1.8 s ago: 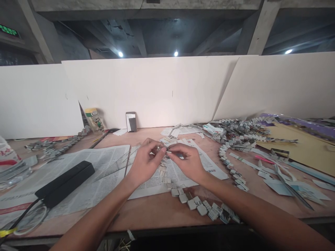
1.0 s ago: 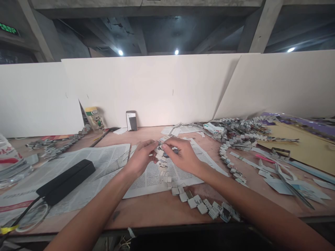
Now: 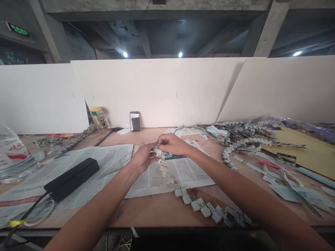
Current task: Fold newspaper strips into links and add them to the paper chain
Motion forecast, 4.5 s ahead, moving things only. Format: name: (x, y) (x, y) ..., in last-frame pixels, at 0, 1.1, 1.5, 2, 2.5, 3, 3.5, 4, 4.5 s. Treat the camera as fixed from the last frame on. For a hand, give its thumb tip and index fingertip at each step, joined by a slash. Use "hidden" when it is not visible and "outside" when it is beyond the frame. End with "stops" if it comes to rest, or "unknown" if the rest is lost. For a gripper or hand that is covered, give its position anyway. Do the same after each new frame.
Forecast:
left hand: (159, 143)/(158, 146) (166, 144)/(166, 143) (167, 146)/(168, 144) (166, 146)/(167, 142) (168, 149)/(169, 141) (168, 147)/(166, 142) (169, 148)/(167, 149) (169, 148)/(166, 143) (171, 152)/(171, 144)
right hand: (161, 148)/(162, 149) (170, 145)/(170, 145) (173, 146)/(170, 147) (172, 147)/(172, 145) (173, 149)/(176, 153) (172, 149)/(174, 149) (170, 151)/(173, 155) (174, 150)/(177, 158) (176, 149)/(177, 158)

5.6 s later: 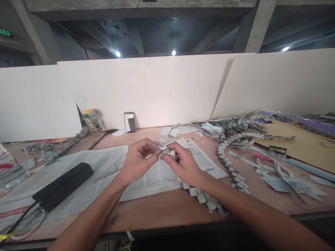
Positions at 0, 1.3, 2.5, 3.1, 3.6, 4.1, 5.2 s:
zigzag folded newspaper chain: (200, 196) (194, 193) (188, 201) (183, 199) (182, 200) (179, 200) (181, 202)
left hand: (162, 151)/(159, 153) (165, 152)/(165, 153) (164, 148)/(170, 151) (165, 152)/(167, 155) (166, 151)/(163, 163) (167, 156)/(167, 157) (164, 153)/(163, 148)
right hand: (164, 157)/(165, 155) (171, 149)/(167, 147) (170, 147)/(166, 145) (168, 148)/(168, 144) (168, 148)/(167, 148) (168, 149)/(171, 153) (169, 152)/(166, 147)

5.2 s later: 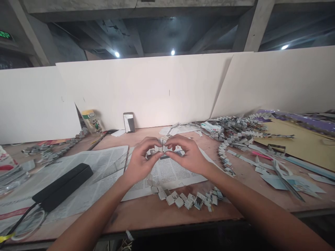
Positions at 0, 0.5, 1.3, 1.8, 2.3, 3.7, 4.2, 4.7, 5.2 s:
zigzag folded newspaper chain: (180, 201) (179, 200) (187, 207) (190, 194) (190, 196) (190, 198) (189, 195) (189, 195) (192, 197)
newspaper piece with yellow-green picture: hidden hidden hidden (172, 146) (172, 146) (172, 146) (169, 143) (169, 146) (165, 135)
left hand: (162, 153)/(162, 147) (161, 154)/(163, 147) (166, 152)/(165, 145) (163, 128)/(163, 128) (160, 134)/(162, 133) (157, 134)/(157, 135) (140, 150)/(140, 146) (144, 149)/(144, 147) (142, 142)/(142, 145)
right hand: (168, 152)/(165, 147) (171, 154)/(162, 149) (166, 141)/(164, 142) (163, 127)/(162, 126) (160, 133)/(158, 132) (162, 134)/(157, 131) (177, 143)/(169, 138) (177, 149)/(169, 139) (170, 136)/(170, 137)

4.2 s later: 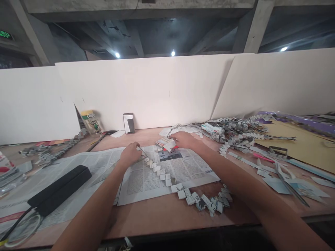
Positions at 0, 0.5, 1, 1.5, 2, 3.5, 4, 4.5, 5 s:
newspaper piece with yellow-green picture: (170, 145) (169, 149) (165, 137) (168, 144) (169, 155) (168, 149) (172, 143) (177, 161) (176, 163)
left hand: (140, 151)/(140, 147) (144, 151)/(144, 148) (142, 144)/(142, 146) (156, 140)/(159, 141) (166, 145)/(165, 145) (162, 142)/(164, 141) (173, 147)/(177, 146) (172, 147)/(173, 158) (170, 145)/(171, 147)
right hand: (177, 145)/(170, 139) (178, 151)/(169, 141) (170, 137)/(171, 139) (173, 138)/(173, 141) (175, 144)/(173, 142) (179, 144)/(180, 142) (173, 156)/(178, 158) (178, 143)/(180, 144) (175, 146)/(182, 153)

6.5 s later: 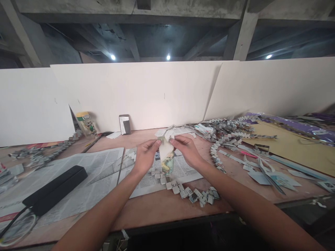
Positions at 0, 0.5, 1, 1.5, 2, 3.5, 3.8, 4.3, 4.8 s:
newspaper piece with yellow-green picture: (166, 155) (166, 155) (169, 161) (155, 152) (156, 152) (164, 144) (164, 146) (167, 151) (167, 152)
left hand: (161, 141)/(164, 142) (160, 140)/(162, 142) (165, 143)/(166, 141) (151, 132)/(150, 133) (152, 134)/(152, 134) (166, 150)/(166, 158) (169, 151)/(166, 163) (171, 151)/(174, 159) (172, 151)/(174, 159)
right hand: (171, 140)/(173, 147) (171, 141)/(171, 147) (168, 147)/(170, 153) (163, 155)/(165, 160) (162, 155)/(163, 159) (176, 135)/(171, 135) (171, 140)/(174, 147) stops

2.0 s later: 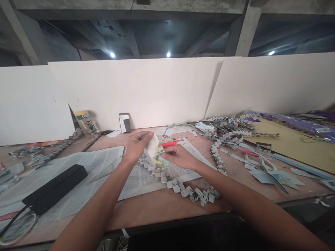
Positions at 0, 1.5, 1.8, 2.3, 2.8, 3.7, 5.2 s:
newspaper piece with yellow-green picture: (155, 151) (164, 142) (164, 145) (167, 150) (167, 151) (167, 159) (161, 142)
left hand: (152, 133)/(152, 133) (166, 149)/(166, 157) (169, 150)/(167, 162) (172, 150)/(174, 158) (172, 150)/(174, 158) (166, 142)/(164, 149) (161, 138)/(163, 142)
right hand: (162, 154)/(163, 158) (176, 134)/(171, 134) (171, 139)/(174, 146) (172, 139)/(175, 148) (172, 139)/(174, 146) (168, 144)/(172, 151) (163, 152)/(166, 157)

